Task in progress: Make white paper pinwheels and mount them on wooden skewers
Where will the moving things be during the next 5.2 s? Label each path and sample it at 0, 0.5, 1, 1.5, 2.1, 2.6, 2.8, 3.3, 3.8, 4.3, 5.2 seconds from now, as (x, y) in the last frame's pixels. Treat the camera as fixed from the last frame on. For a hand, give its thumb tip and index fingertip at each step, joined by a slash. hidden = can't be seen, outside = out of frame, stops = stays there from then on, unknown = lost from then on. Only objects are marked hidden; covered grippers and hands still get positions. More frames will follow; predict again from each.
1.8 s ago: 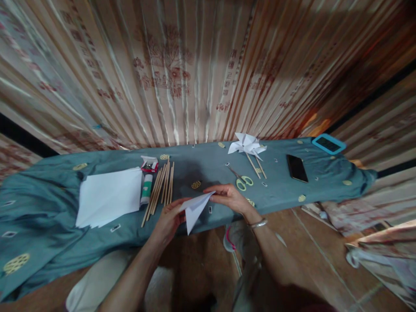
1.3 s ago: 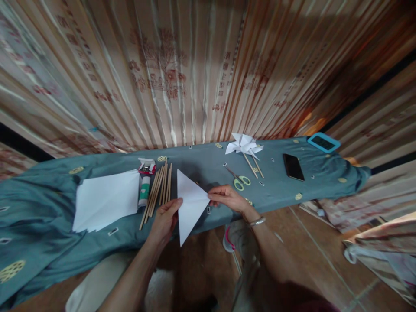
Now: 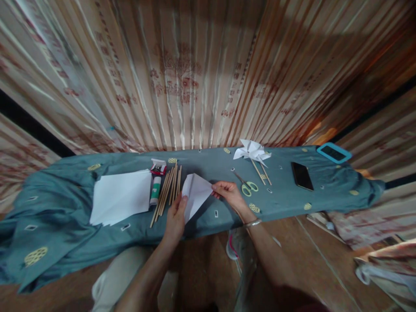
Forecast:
creased white paper square: (196, 192) (196, 192) (203, 199) (203, 197) (197, 188) (193, 184) (191, 185) (183, 179) (166, 176) (178, 175) (178, 175)
green-handled scissors: (245, 185) (245, 185) (245, 185) (245, 185) (242, 188) (224, 186) (214, 184) (212, 185) (200, 215) stops
left hand: (191, 199)/(189, 195) (183, 195)/(185, 191) (198, 197)/(196, 195) (194, 195)/(190, 190) (183, 189)/(178, 187) (177, 188)/(173, 186) (179, 189)/(175, 186) (192, 199)/(187, 196) (181, 192)/(177, 191) (187, 195)/(185, 197) (187, 195)/(185, 197)
right hand: (211, 186)/(212, 192) (218, 194)/(222, 201) (217, 197)/(209, 188) (198, 205)/(197, 188) (246, 193)/(246, 187) (213, 188)/(215, 183) (202, 189)/(207, 186) (201, 189)/(204, 187) (195, 227)/(192, 222) (194, 221)/(190, 221) (193, 221)/(190, 220)

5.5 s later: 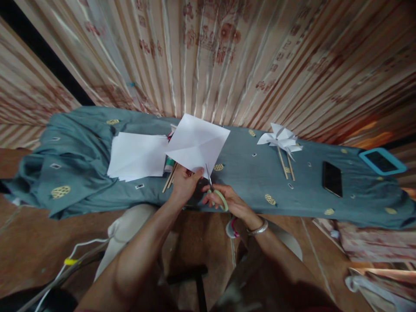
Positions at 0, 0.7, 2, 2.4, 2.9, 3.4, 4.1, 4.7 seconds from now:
creased white paper square: (198, 144) (197, 143) (195, 146) (200, 148) (199, 148) (203, 152) (205, 154) (189, 147)
green-handled scissors: (213, 190) (212, 189) (212, 189) (212, 189) (212, 188) (213, 187) (215, 187) (221, 192)
left hand: (205, 169)/(200, 169) (204, 168)/(199, 168) (200, 164)/(196, 160) (203, 169)/(198, 165) (204, 169)/(199, 165) (206, 171)/(202, 167) (207, 173)/(205, 172) (197, 166)/(192, 163)
right hand: (207, 195)/(202, 194) (203, 201)/(202, 194) (202, 201)/(205, 196) (202, 198)/(203, 193) (202, 198)/(204, 194) (202, 196)/(204, 192) (203, 193)/(207, 196) (218, 202)/(217, 202)

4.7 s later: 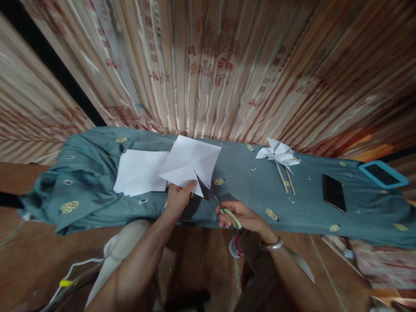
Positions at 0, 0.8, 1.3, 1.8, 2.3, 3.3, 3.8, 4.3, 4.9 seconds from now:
creased white paper square: (191, 163) (225, 190) (208, 181) (193, 170) (197, 170) (197, 170) (196, 170) (196, 170) (201, 173)
green-handled scissors: (221, 207) (251, 189) (233, 189) (224, 218) (222, 214) stops
left hand: (198, 181)/(194, 178) (203, 189)/(209, 192) (196, 180)/(199, 174) (179, 173)/(182, 166) (184, 173)/(187, 167) (184, 174)/(186, 167) (183, 174)/(186, 167) (181, 174)/(184, 167) (187, 176)/(189, 169)
right hand: (218, 217)/(218, 217) (238, 193)/(236, 187) (223, 188)/(222, 187) (225, 223)/(215, 226) (221, 222)/(211, 222) (219, 222)/(211, 222) (217, 224)/(213, 223) (216, 225)/(214, 223) (218, 221)/(214, 222)

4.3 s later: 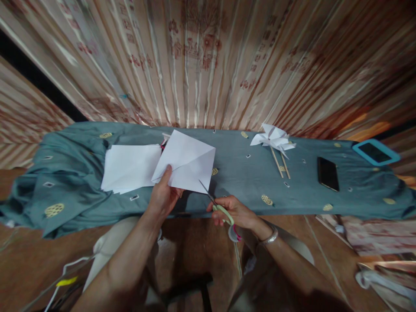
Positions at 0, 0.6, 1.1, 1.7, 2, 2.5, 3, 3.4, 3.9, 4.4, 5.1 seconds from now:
creased white paper square: (187, 162) (192, 165) (194, 166) (196, 167) (195, 166) (197, 168) (199, 168) (198, 169) (189, 166) (213, 202) (201, 170)
green-handled scissors: (214, 204) (215, 203) (215, 203) (216, 201) (215, 200) (216, 199) (216, 199) (216, 199) (229, 205) (242, 187) (228, 170)
right hand: (209, 216)/(209, 215) (211, 212)/(209, 213) (209, 212)/(208, 213) (208, 213)/(207, 211) (208, 212)/(209, 212) (207, 210)/(208, 210) (207, 209)/(208, 210) (207, 207)/(209, 210) (225, 216)/(223, 214) (232, 199)/(231, 185) (214, 170)/(218, 170)

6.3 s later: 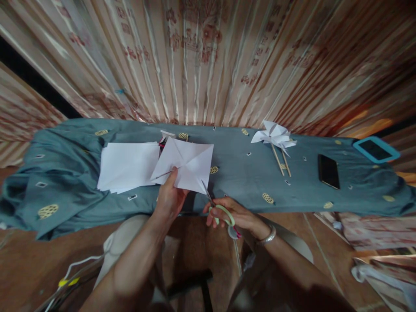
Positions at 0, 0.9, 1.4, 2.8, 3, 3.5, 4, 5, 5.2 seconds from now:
creased white paper square: (185, 165) (184, 163) (184, 163) (187, 166) (191, 167) stops
left hand: (178, 168)/(180, 161) (177, 168)/(180, 161) (175, 169)/(178, 160) (179, 170)/(180, 162) (183, 171)/(184, 164) (183, 171)/(184, 165) (184, 172)/(182, 167) (192, 180)/(183, 164) (192, 180)/(184, 164)

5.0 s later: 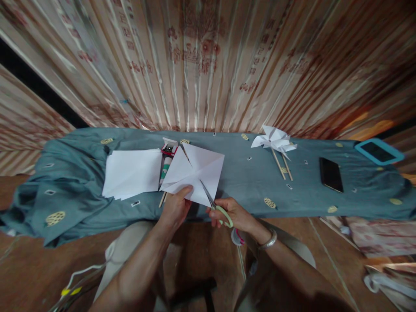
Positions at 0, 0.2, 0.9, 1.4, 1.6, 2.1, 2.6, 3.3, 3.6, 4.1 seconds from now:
creased white paper square: (195, 173) (195, 173) (194, 172) (194, 172) (196, 172) (196, 174) (197, 175) (205, 193) (217, 204) (214, 179)
green-handled scissors: (214, 205) (214, 205) (214, 205) (213, 205) (213, 204) (212, 204) (214, 205) (251, 181) (241, 185) (245, 177)
left hand: (193, 186)/(185, 170) (193, 185)/(186, 170) (194, 186)/(186, 171) (194, 185)/(186, 172) (195, 186)/(189, 174) (195, 188)/(189, 175) (196, 188)/(191, 175) (199, 203)/(198, 190) (206, 201)/(206, 198) (185, 179)/(199, 180)
right hand: (208, 214)/(211, 219) (208, 213)/(209, 217) (205, 213)/(208, 216) (205, 213)/(208, 216) (205, 213)/(209, 216) (204, 213)/(209, 216) (204, 214)/(210, 217) (245, 182)/(237, 182) (233, 193)/(229, 185) (233, 180)/(235, 181)

